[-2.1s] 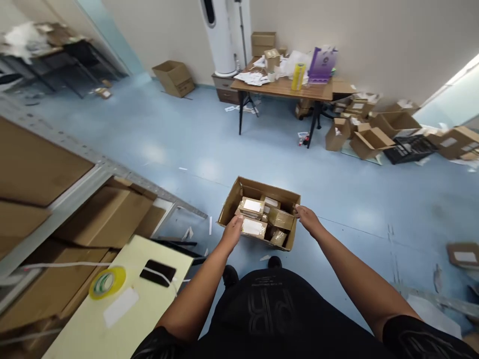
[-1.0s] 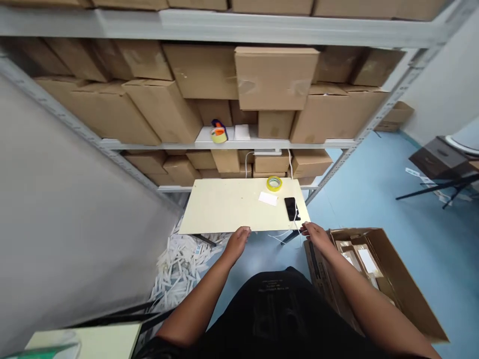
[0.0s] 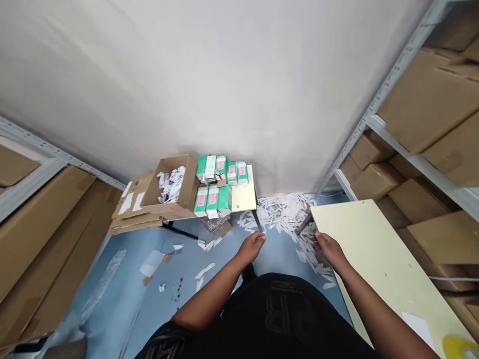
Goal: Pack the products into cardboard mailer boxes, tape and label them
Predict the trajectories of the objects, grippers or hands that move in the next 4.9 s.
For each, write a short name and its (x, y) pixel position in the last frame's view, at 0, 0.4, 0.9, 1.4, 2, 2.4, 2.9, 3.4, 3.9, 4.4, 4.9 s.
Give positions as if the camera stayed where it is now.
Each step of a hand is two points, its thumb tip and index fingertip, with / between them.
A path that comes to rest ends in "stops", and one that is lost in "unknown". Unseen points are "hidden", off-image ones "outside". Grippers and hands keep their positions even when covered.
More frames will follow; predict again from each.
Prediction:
green product box with white lid: (224, 197) (224, 197) (224, 197) (222, 199) (224, 202) (225, 195) (283, 210) (357, 237) (371, 237) (363, 228) (370, 235)
left hand: (266, 237)/(266, 236) (221, 212)/(223, 211) (220, 208)/(218, 205) (221, 206)/(222, 214) (219, 208)/(221, 216) (216, 196)/(213, 192) (274, 202)/(276, 189) (348, 242)/(371, 231) (376, 228)/(381, 228) (373, 223)/(377, 220) (368, 223)/(378, 227)
right hand: (316, 234)/(312, 238) (260, 212)/(261, 217) (233, 200)/(236, 204) (225, 188)/(228, 186) (229, 194)/(232, 193) (239, 192)/(245, 194) (295, 222)/(301, 215) (346, 248)/(351, 232) (348, 241)/(363, 242) (363, 235)/(366, 241) (367, 242)/(375, 246)

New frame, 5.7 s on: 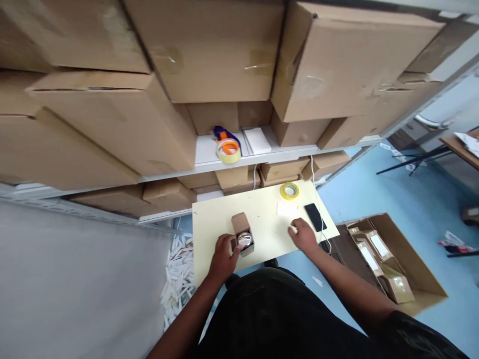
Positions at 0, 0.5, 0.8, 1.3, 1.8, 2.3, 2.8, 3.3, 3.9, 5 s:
green product box with white lid: (244, 240) (249, 236) (248, 237) (250, 238) (243, 241) (242, 250) (247, 253) (246, 241) (230, 224) (230, 224)
pink bottle: (245, 240) (247, 237) (246, 237) (247, 238) (245, 243) (243, 252) (247, 250) (252, 232) (245, 235) (259, 244)
left hand: (238, 245)/(237, 238) (242, 241)/(237, 236) (242, 240)/(236, 236) (242, 242)/(238, 238) (242, 250)/(240, 241) (247, 264)/(244, 248) (252, 263)/(247, 238) (253, 250)/(242, 227) (248, 250)/(244, 227) (256, 264)/(255, 244)
right hand: (289, 228)/(289, 226) (317, 225)/(317, 222) (323, 231)/(322, 228) (288, 237)/(286, 235) (245, 251)/(248, 237) (246, 257)/(250, 245) (248, 258)/(250, 240) (256, 230)/(256, 217) (254, 218)/(244, 211) (253, 245)/(253, 219)

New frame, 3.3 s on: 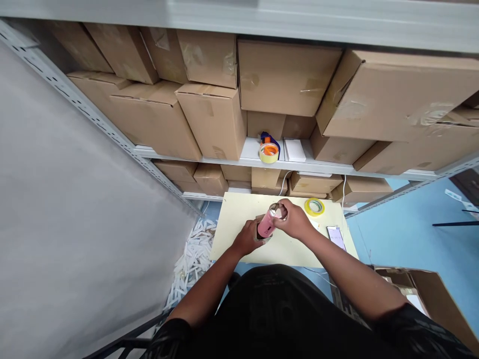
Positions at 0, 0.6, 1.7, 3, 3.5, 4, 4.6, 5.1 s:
green product box with white lid: (261, 232) (254, 209) (254, 209) (254, 209) (256, 211) (265, 208) (265, 216) (270, 222)
pink bottle: (270, 220) (266, 217) (275, 227) (273, 228) (296, 236) (301, 227) (275, 205) (271, 223)
left hand: (265, 243)/(261, 219) (265, 229)/(265, 213) (270, 240)/(271, 229) (273, 240)/(276, 228) (254, 205)/(250, 196) (252, 203)/(257, 202) (258, 223)/(265, 222) (262, 230)/(268, 228)
right hand: (274, 219)/(277, 209) (278, 201)/(270, 197) (272, 223)/(275, 206) (288, 204)/(280, 196) (307, 219)/(306, 213) (315, 214)/(316, 210) (281, 201)/(289, 193) (270, 229)/(270, 218)

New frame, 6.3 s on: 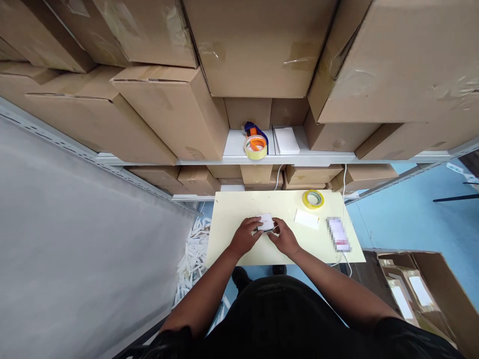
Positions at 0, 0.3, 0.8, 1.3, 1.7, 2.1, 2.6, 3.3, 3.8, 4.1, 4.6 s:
green product box with white lid: (266, 224) (265, 223) (264, 226) (241, 208) (229, 198) stops
blue and orange tape dispenser: (255, 143) (255, 143) (255, 143) (255, 143) (255, 143) (255, 143) (255, 143) (263, 163) (287, 237) (290, 236) (295, 244)
left hand: (261, 232)/(263, 226) (261, 230)/(263, 227) (263, 239)/(257, 223) (240, 218)/(236, 206) (227, 208)/(224, 195) (224, 216)/(218, 207) (231, 248)/(231, 243) (214, 271)/(217, 266) (231, 270)/(234, 265) (247, 279)/(248, 272) (250, 307)/(248, 296)
right hand: (270, 233)/(271, 220) (270, 232)/(271, 219) (268, 237)/(268, 223) (244, 221)/(244, 209) (229, 210)/(232, 200) (241, 214)/(244, 204) (268, 216)/(267, 213) (272, 169)/(279, 171) (294, 240)/(296, 240) (296, 239)/(299, 238) (292, 241)/(289, 238)

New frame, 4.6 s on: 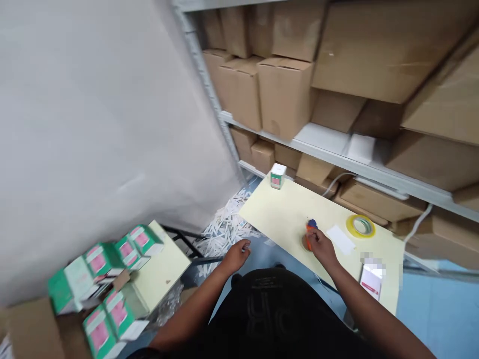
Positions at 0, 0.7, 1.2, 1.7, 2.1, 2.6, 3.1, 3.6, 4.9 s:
brown cardboard mailer box with white labels: hidden outside outside outside outside outside outside outside (237, 224)
left hand: (250, 250)/(252, 244) (158, 337)/(163, 323) outside outside outside outside unknown
right hand: (309, 235)/(308, 233) (214, 263)/(219, 258) (149, 295)/(159, 288) outside outside outside outside outside unknown

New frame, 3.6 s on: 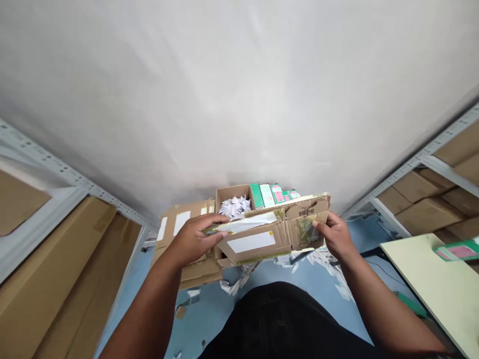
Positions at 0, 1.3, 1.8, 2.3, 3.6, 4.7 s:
brown cardboard mailer box with white labels: (273, 231) outside outside outside outside outside
left hand: (227, 232)/(227, 222) (452, 223)/(441, 218) (477, 226)/(468, 230) (476, 251)/(464, 237) (467, 256)/(463, 246) (474, 245)/(466, 250)

